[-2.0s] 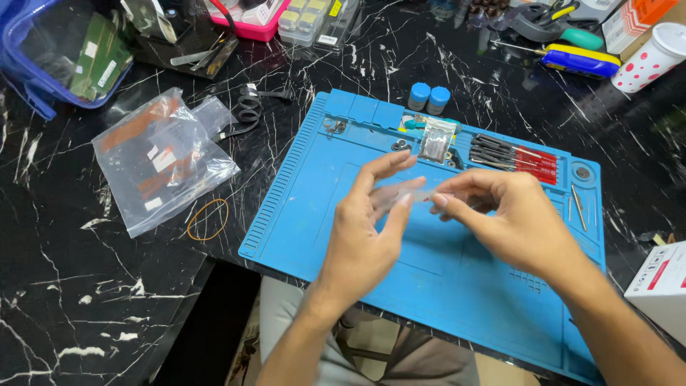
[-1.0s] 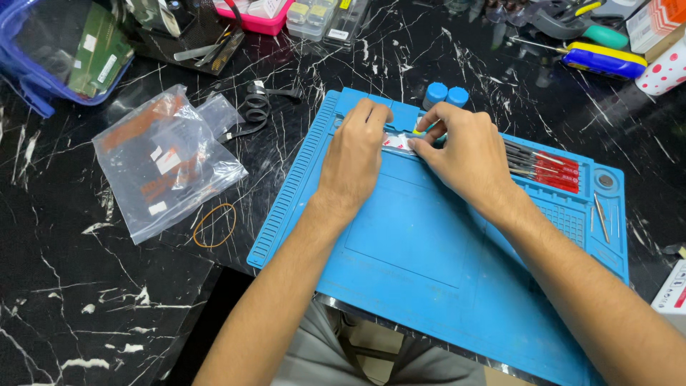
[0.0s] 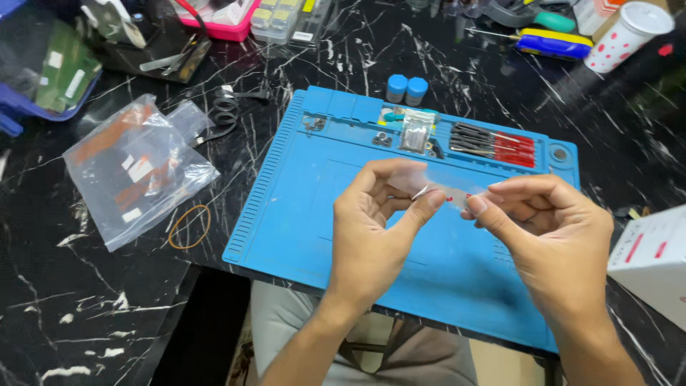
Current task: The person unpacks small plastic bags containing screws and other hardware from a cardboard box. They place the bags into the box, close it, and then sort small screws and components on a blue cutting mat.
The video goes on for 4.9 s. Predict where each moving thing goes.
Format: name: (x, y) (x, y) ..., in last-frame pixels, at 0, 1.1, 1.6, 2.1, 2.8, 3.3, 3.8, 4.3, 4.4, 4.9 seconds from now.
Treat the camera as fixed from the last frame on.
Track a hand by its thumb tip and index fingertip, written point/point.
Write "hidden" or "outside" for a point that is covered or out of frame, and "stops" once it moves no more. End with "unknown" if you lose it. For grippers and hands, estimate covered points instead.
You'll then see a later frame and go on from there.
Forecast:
small clear plastic bag: (437, 190) outside outside (677, 235) (659, 230) (671, 232) outside (653, 234) (644, 236) (625, 240)
white adhesive strip with red print: (445, 197) hidden hidden hidden outside outside hidden hidden hidden outside
white braderparts cardboard box: (654, 263) outside outside stops
left hand: (443, 195)/(423, 169) (657, 299)/outside outside (661, 258)/(666, 211) (632, 231)/(642, 191) (662, 214)/(664, 188) outside outside/(664, 217) outside/(663, 215) (667, 257)/(678, 213)
right hand: (472, 204)/(492, 195) outside outside (683, 237)/outside outside outside outside (664, 257)/(652, 242) (660, 253)/(645, 245) (631, 259)/(630, 270)

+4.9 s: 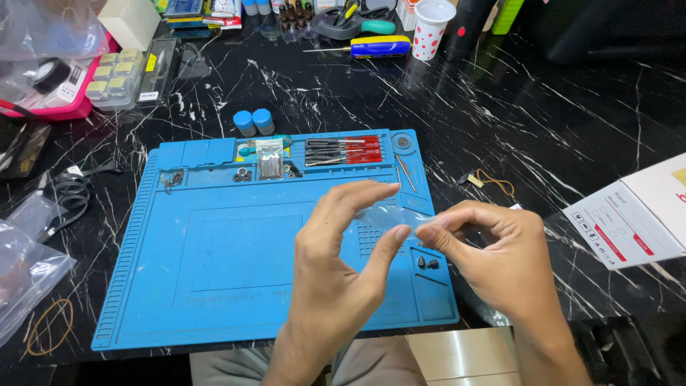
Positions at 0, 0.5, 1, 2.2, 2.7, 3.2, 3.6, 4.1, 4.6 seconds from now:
small clear plastic bag: (393, 217) (390, 219) (400, 225) (403, 236) (420, 231) (417, 243) (417, 253) (418, 262) (421, 268)
small black flex cable component: (472, 180) (472, 180) (472, 180) (470, 182) (468, 176) (436, 223) (443, 230) (437, 245) (435, 248)
left hand: (405, 226)/(397, 189) (380, 215)/(377, 198) (409, 226)/(403, 228) (434, 243)/(421, 243) (427, 239)/(439, 222) (411, 256)/(431, 227) (413, 270)/(430, 231) (416, 281)/(430, 235) (419, 287)/(435, 238)
right hand: (417, 228)/(424, 237) (424, 224)/(414, 231) (412, 236)/(411, 236) (479, 193)/(465, 174) (467, 179)/(462, 171) (438, 234)/(448, 217) (451, 237)/(456, 228) (441, 254)/(443, 246) (441, 253)/(444, 250)

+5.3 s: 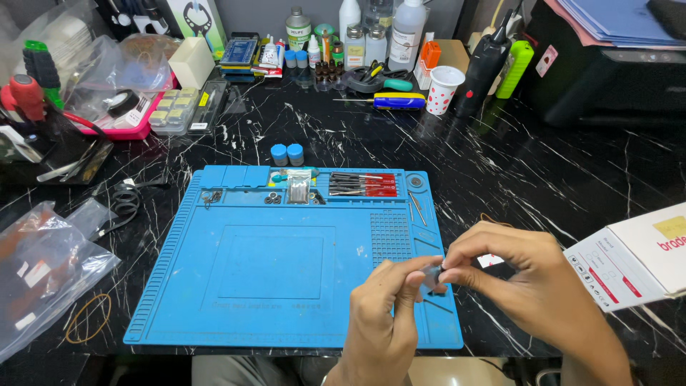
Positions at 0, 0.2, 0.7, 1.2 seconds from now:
small clear plastic bag: (431, 277) (429, 278) (427, 281) (420, 285)
small black flex cable component: (438, 273) (434, 276) (431, 282) (423, 285)
left hand: (418, 275)/(439, 259) (420, 277)/(440, 262) (417, 273)/(437, 263) (439, 293)/(436, 252)
right hand: (441, 276)/(445, 275) (434, 272)/(435, 276) (430, 292)/(435, 285) (437, 283)/(423, 279)

